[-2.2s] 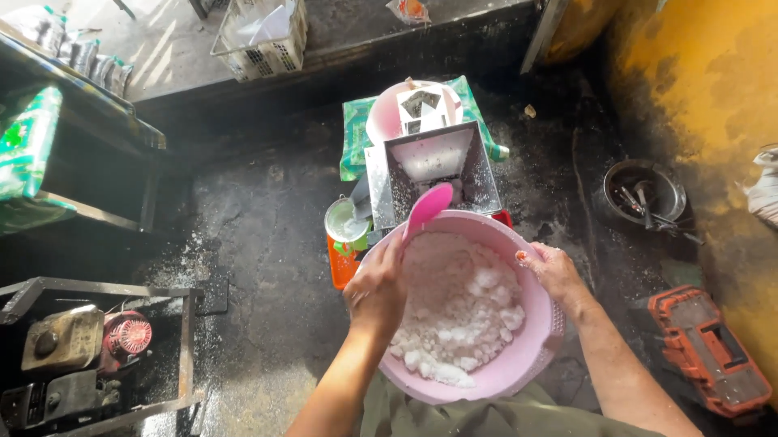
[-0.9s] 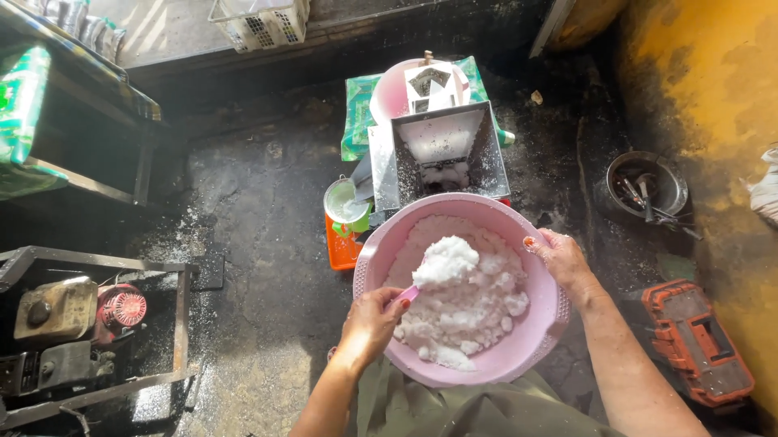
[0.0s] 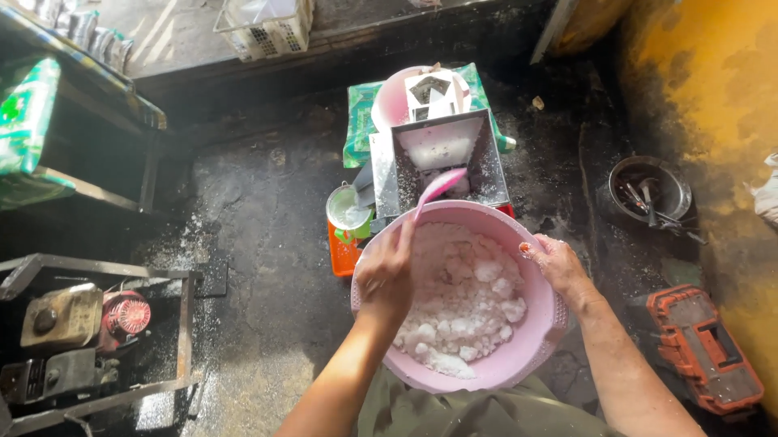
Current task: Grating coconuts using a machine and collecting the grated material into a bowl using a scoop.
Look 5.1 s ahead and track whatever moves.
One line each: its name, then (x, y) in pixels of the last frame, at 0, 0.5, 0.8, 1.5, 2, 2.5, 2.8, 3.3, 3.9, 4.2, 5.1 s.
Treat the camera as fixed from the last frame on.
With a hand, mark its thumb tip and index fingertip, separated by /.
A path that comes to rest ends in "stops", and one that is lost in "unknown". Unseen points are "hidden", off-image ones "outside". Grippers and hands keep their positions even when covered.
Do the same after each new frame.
pink plastic scoop: (435, 189) (432, 259) (413, 253) (384, 265) (406, 310) (445, 300) (425, 277) (400, 313) (453, 343) (463, 328) (435, 260)
left hand: (399, 252)/(410, 222) (403, 297)/(410, 284) (395, 296)/(400, 289) (372, 318)/(376, 291) (404, 315)/(401, 317) (421, 324)/(426, 319) (392, 316)/(403, 295) (386, 343)/(389, 344) (448, 349)/(451, 350) (453, 333)/(458, 341) (391, 303)/(404, 285)

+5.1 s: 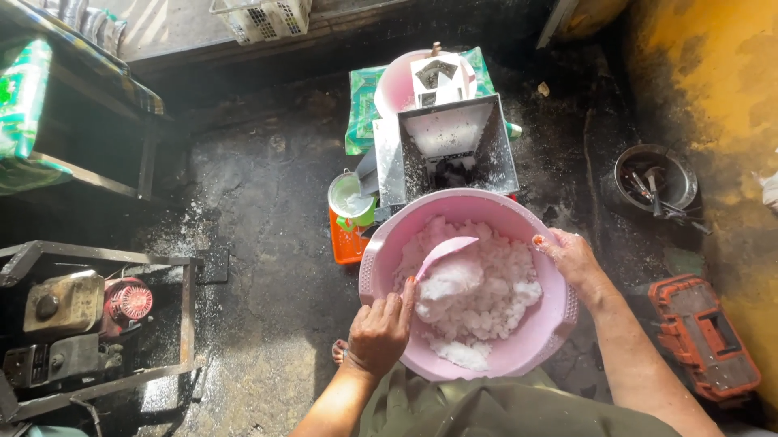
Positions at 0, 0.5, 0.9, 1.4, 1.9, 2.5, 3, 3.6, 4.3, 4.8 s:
pink plastic scoop: (440, 252) (433, 281) (453, 283) (449, 276) (441, 166) (395, 289) (435, 281) (448, 269) (436, 177) (395, 259)
left hand: (396, 296)/(409, 278) (393, 330)/(404, 301) (431, 308)/(435, 305) (423, 291)/(426, 288) (415, 195)/(414, 195) (364, 325)/(369, 320) (419, 292)/(422, 299) (419, 293)/(425, 287) (409, 222)/(413, 203) (376, 300)/(378, 281)

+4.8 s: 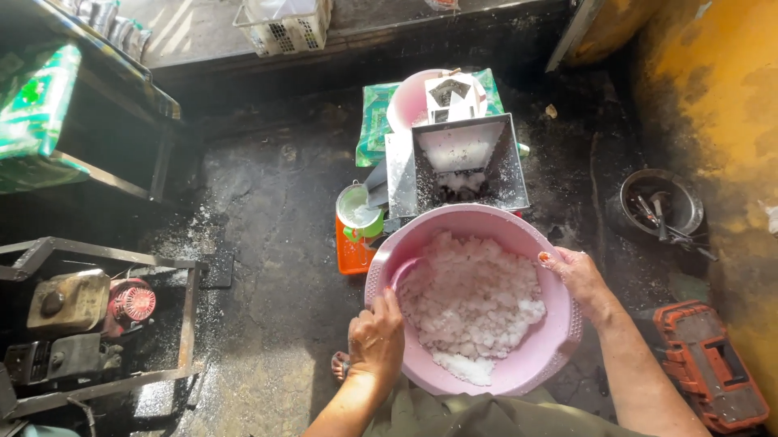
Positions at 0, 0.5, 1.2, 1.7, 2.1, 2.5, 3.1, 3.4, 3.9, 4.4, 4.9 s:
pink plastic scoop: (404, 272) (416, 295) (447, 297) (445, 183) (449, 190) (430, 243) (455, 251) (472, 295) (492, 295) (402, 280) (428, 315)
left hand: (383, 312)/(386, 293) (395, 325)/(406, 318) (419, 313)/(428, 307) (429, 225)/(434, 218) (426, 221)/(430, 214) (402, 275)/(414, 263) (420, 287)/(430, 272) (420, 302)/(440, 301) (442, 304)/(460, 293) (381, 302)/(381, 290) (414, 324)/(416, 331)
right hand: (538, 256)/(535, 265) (546, 254)/(542, 263) (542, 252)/(536, 259) (534, 251)/(531, 254) (541, 255)/(537, 253) (535, 256)/(529, 256) (528, 261)/(525, 264) stops

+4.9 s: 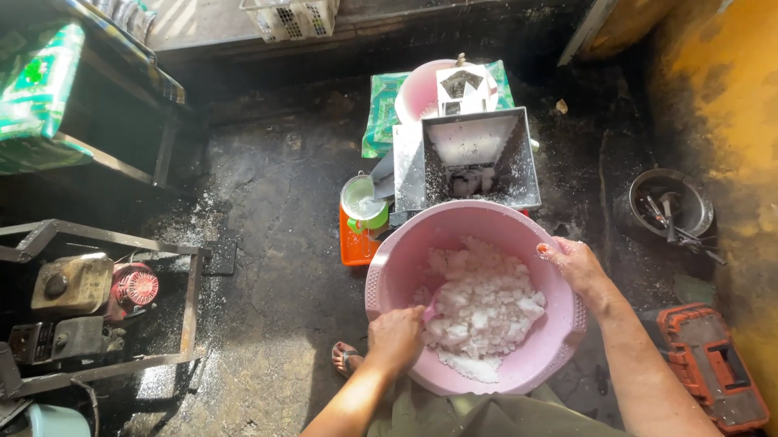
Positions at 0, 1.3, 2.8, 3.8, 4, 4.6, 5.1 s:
pink plastic scoop: (434, 307) (459, 174) (479, 310) (458, 241) (458, 179) (469, 165) (434, 262)
left hand: (420, 315)/(421, 323) (434, 201)/(438, 189) (463, 316)/(462, 315) (429, 254)/(434, 257) (436, 206)/(435, 208) (431, 215)/(434, 200) (413, 301)/(416, 287)
right hand: (537, 246)/(533, 256) (539, 258)/(535, 262) (549, 253)/(548, 260) stops

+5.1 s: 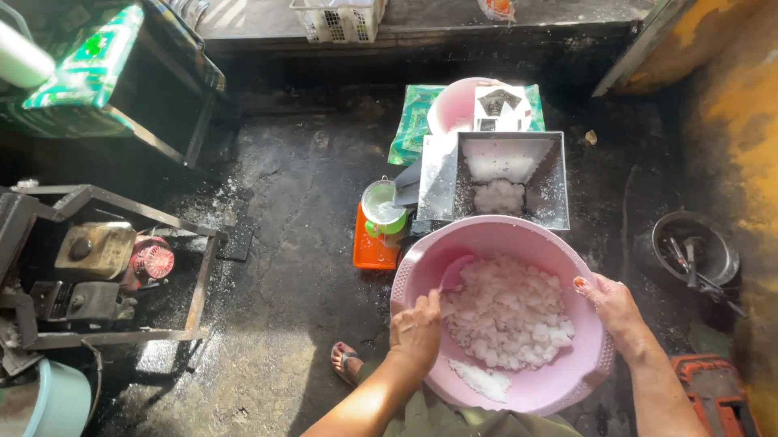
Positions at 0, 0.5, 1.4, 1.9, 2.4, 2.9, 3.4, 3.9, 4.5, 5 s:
large pink plastic basin: (502, 316) (505, 316) (504, 318) (509, 318) (504, 319) (508, 319) (515, 316) (514, 320) (503, 323) (470, 331)
pink plastic scoop: (453, 273) (499, 321) (487, 214) (500, 196) (464, 244) (481, 264) (479, 263) (484, 264) (470, 265) (456, 274)
left hand: (427, 310)/(432, 296) (486, 329)/(490, 330) (464, 246)/(471, 234) (448, 239)/(465, 223) (421, 273)/(440, 261) (439, 278)/(454, 265) (441, 270)/(450, 271) (440, 269)/(451, 268) (439, 276)/(447, 267) (419, 290)/(421, 284)
right hand: (574, 282)/(567, 283) (577, 279)/(570, 282) (573, 288)/(569, 285) (584, 278)/(578, 282) (581, 283)/(579, 267) (588, 288)/(597, 285) (595, 286)/(607, 285) (592, 287)/(604, 286) (576, 282)/(592, 271) (435, 276)/(425, 284)

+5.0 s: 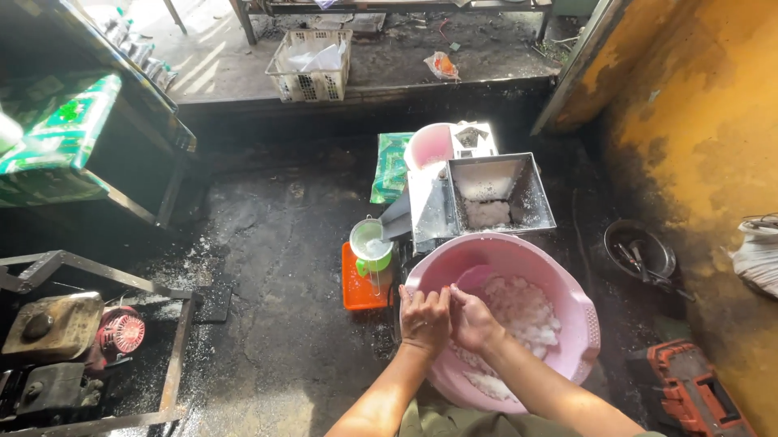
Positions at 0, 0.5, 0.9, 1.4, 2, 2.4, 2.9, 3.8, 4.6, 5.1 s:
large pink plastic basin: (500, 325) (493, 326) (488, 320) (490, 309) (481, 309) (480, 312) (482, 312) (502, 303) (504, 325) (509, 315)
pink plastic scoop: (472, 280) (506, 275) (514, 196) (493, 212) (502, 197) (513, 198) (483, 196) (489, 339) (539, 277) (527, 198)
left hand: (446, 296)/(446, 291) (425, 331)/(388, 287) (422, 304)/(395, 268) (412, 317)/(396, 273) (413, 322)/(392, 293) (413, 322)/(397, 300) (421, 315)/(406, 296) (451, 290)/(440, 278) (431, 305)/(424, 281) (445, 314)/(428, 295)
right hand: (452, 287)/(445, 295) (513, 307)/(500, 300) (535, 202)/(537, 198) (507, 206)/(507, 209) (528, 206)/(520, 207) (529, 202)/(527, 206) (510, 204)/(505, 205) (501, 346)/(499, 357) (561, 297)/(545, 294) (552, 238)/(555, 230)

